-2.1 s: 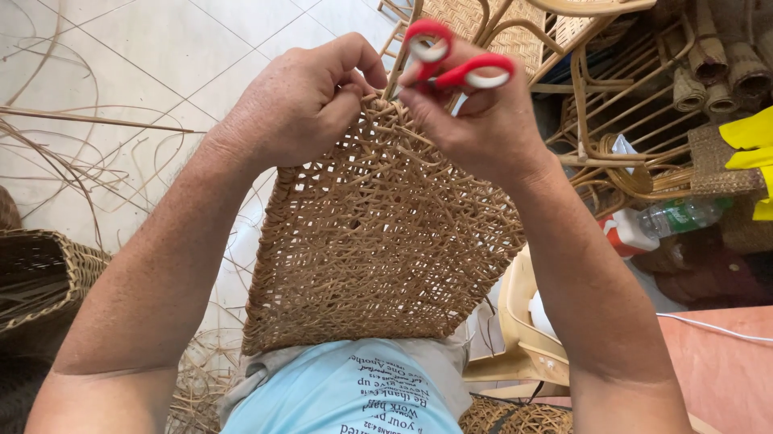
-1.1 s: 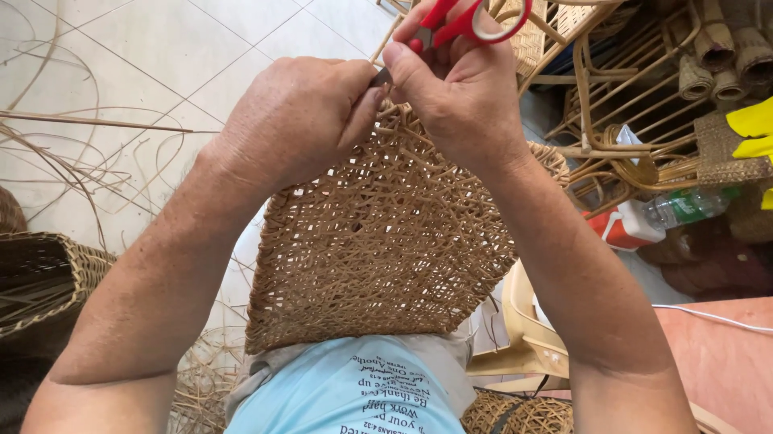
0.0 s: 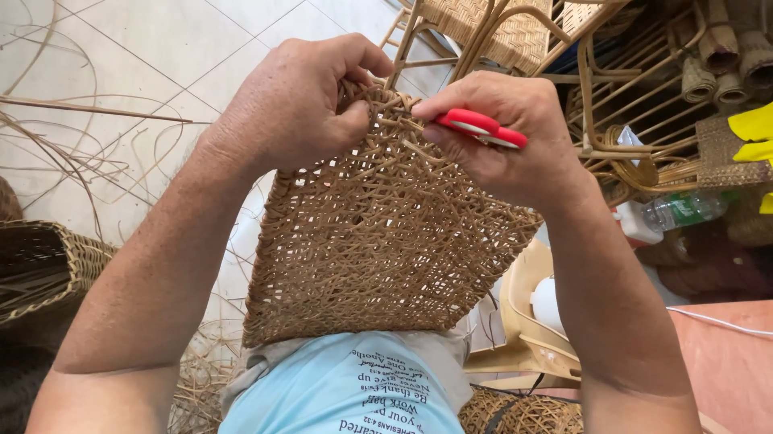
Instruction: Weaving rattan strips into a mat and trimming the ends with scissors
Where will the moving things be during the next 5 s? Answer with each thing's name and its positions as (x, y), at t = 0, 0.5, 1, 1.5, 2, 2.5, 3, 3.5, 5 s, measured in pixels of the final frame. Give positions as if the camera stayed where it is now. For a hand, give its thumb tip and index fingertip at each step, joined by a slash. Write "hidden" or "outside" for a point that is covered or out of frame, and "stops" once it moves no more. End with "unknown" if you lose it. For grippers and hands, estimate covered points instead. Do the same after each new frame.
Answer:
red-handled scissors: (465, 124) (434, 142) (444, 77) (448, 75) (494, 106) (497, 141) (495, 117) (466, 112) (436, 132)
left hand: (353, 110)/(380, 79) (351, 112)/(377, 86) (358, 112)/(382, 93) (355, 116)/(379, 95) (373, 122)/(376, 74) (395, 132)/(377, 74) (358, 135)/(368, 98) (413, 202)/(432, 146) (333, 113)/(343, 89)
right hand: (427, 138)/(422, 117) (412, 144)/(395, 123) (417, 113)/(410, 93) (421, 98)/(421, 82) (462, 117)/(472, 92) (471, 148)/(472, 120) (469, 92)/(473, 81) (421, 112)/(435, 104) (401, 127)/(405, 122)

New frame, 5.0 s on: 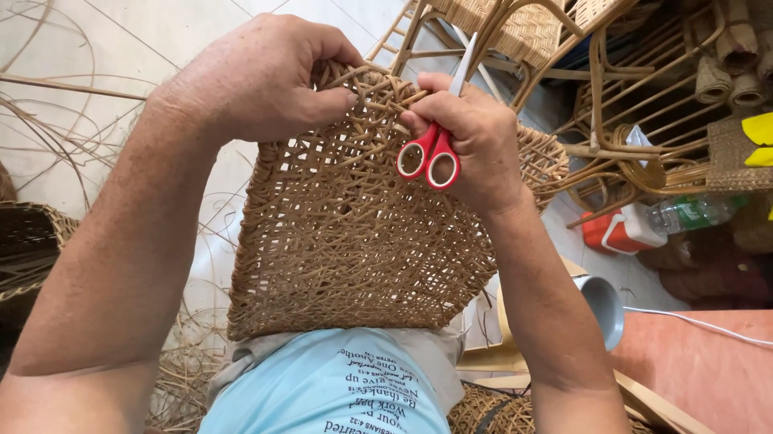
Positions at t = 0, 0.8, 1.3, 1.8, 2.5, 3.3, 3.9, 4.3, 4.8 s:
red-handled scissors: (440, 127) (450, 127) (467, 123) (476, 70) (441, 114) (430, 85) (438, 40) (455, 74) (475, 118)
left hand: (334, 104)/(345, 79) (332, 106)/(346, 82) (333, 103)/(345, 81) (339, 103)/(344, 83) (334, 108)/(344, 85) (349, 108)/(345, 90) (340, 112)/(348, 95) (348, 99)/(347, 74) (374, 138)/(351, 67)
right hand: (404, 120)/(408, 115) (410, 133)/(412, 117) (429, 106)/(424, 79) (429, 81)/(421, 73) (390, 127)/(386, 107) (379, 113)/(377, 104) (405, 67)/(395, 64) (408, 100)/(401, 80) (434, 123)/(427, 104)

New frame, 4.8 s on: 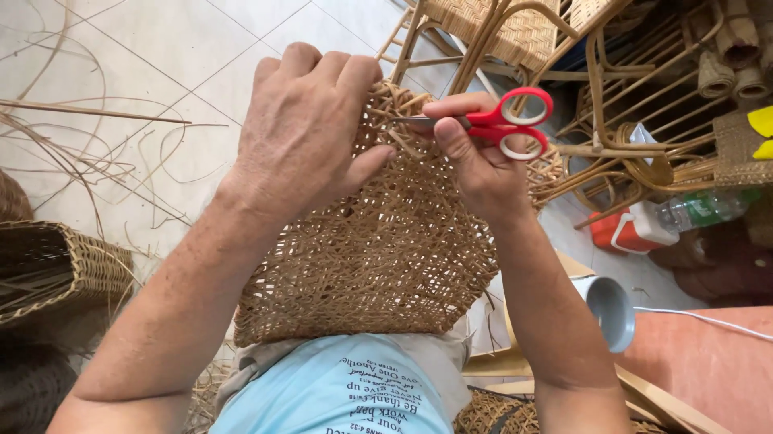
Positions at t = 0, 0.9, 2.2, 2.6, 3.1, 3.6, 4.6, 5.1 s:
red-handled scissors: (481, 124) (494, 94) (508, 112) (515, 121) (405, 146) (420, 125) (446, 148) (418, 187)
woven rattan mat: (377, 223) (370, 217) (375, 227) (370, 231) (368, 223) (364, 229) stops
left hand: (382, 143)/(361, 76) (364, 205)/(326, 121) (410, 223)/(432, 178) (330, 149)/(337, 156) (322, 142)/(351, 139) (325, 145)/(341, 151) (329, 146)/(347, 150) (328, 150)/(354, 146)
right hand: (441, 129)/(434, 111) (460, 104)/(442, 99) (495, 116)/(473, 117) (493, 126)/(468, 143) (395, 155)/(398, 151) (413, 145)/(414, 141) (414, 159)/(425, 137) (389, 184)/(388, 174)

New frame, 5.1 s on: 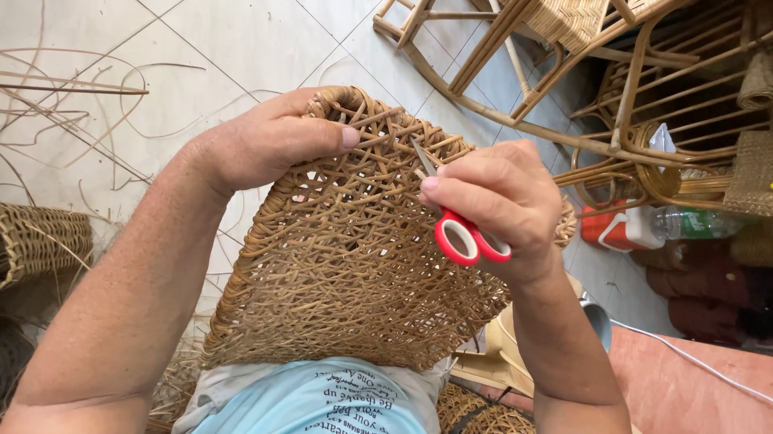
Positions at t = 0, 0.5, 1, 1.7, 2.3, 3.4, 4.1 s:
red-handled scissors: (457, 215) (476, 196) (501, 126) (479, 84) (488, 80) (489, 86) (500, 91)
woven rattan mat: (372, 241) (372, 241) (374, 243) (379, 246) (389, 243) (385, 237) (392, 237)
left hand: (345, 143)/(377, 135) (345, 140)/(370, 139) (346, 138)/(368, 141) (342, 145)/(366, 146) (413, 170)/(430, 140) (436, 211)/(456, 189) (441, 217)/(457, 197)
right hand: (420, 203)/(421, 194) (429, 173)/(431, 166) (453, 144)/(469, 115) (465, 90)/(453, 85) (468, 90)/(460, 80) (477, 94)/(472, 83) (488, 101)/(483, 89)

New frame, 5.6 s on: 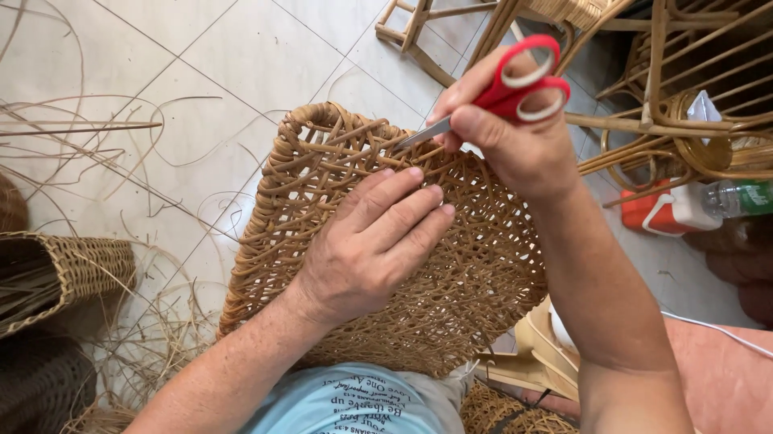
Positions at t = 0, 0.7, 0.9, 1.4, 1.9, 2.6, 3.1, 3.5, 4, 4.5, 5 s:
red-handled scissors: (489, 104) (483, 95) (492, 93) (523, 112) (453, 158) (435, 170) (441, 156) (450, 166) (447, 169) (725, 376) (570, 366)
woven rattan mat: (380, 247) (381, 248) (384, 250) (397, 257) (399, 263) (387, 271) (386, 269) (383, 268) (385, 273) (399, 282) (411, 264)
left hand: (435, 229)/(446, 209) (429, 223)/(443, 203) (431, 225)/(442, 206) (380, 169)/(361, 82) (377, 159)/(362, 93) (376, 158)/(353, 98) (376, 151)/(355, 96) (373, 153)/(352, 93) (376, 158)/(359, 101) (383, 176)/(374, 117) (374, 150)/(374, 102)
right hand: (457, 121)/(455, 101) (460, 101)/(456, 96) (474, 94)/(472, 87) (514, 89)/(492, 128) (420, 178)/(444, 170) (423, 167)/(429, 165) (431, 158)/(424, 158) (415, 167)/(421, 148) (459, 165)/(463, 154) outside/(680, 322) (528, 354)/(515, 341)

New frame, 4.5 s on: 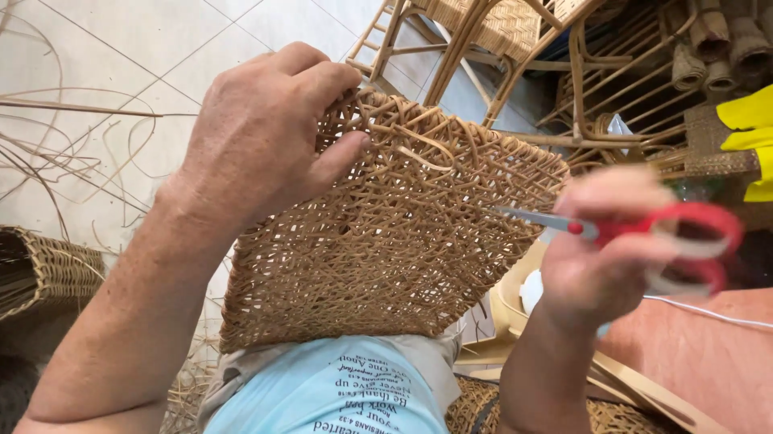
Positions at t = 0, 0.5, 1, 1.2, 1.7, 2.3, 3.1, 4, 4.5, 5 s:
red-handled scissors: (622, 234) (527, 294) (469, 250) (415, 158) (337, 112) (349, 135) (329, 165) (393, 140) (409, 167) (420, 139)
woven rattan mat: (374, 223) (386, 222) (336, 233) (325, 240) (323, 243) (320, 241) (322, 224) (328, 208) (335, 196) (326, 198)
left hand: (357, 129)/(348, 76) (349, 115)/(348, 77) (292, 129)/(285, 108) (288, 137)/(275, 124) (285, 136)/(273, 126) (303, 111)/(314, 124) (304, 174)/(306, 169) (256, 127)/(270, 102) (280, 127)/(291, 105) (286, 133)/(294, 112)
right hand: (661, 253)/(592, 209) (491, 288)/(480, 281) (442, 248)/(435, 250) (389, 157)/(389, 167) (318, 116)/(328, 130) (320, 134)/(319, 148) (306, 171)/(304, 158) (366, 163)/(359, 136) (375, 152)/(371, 143) (389, 141)/(376, 130)

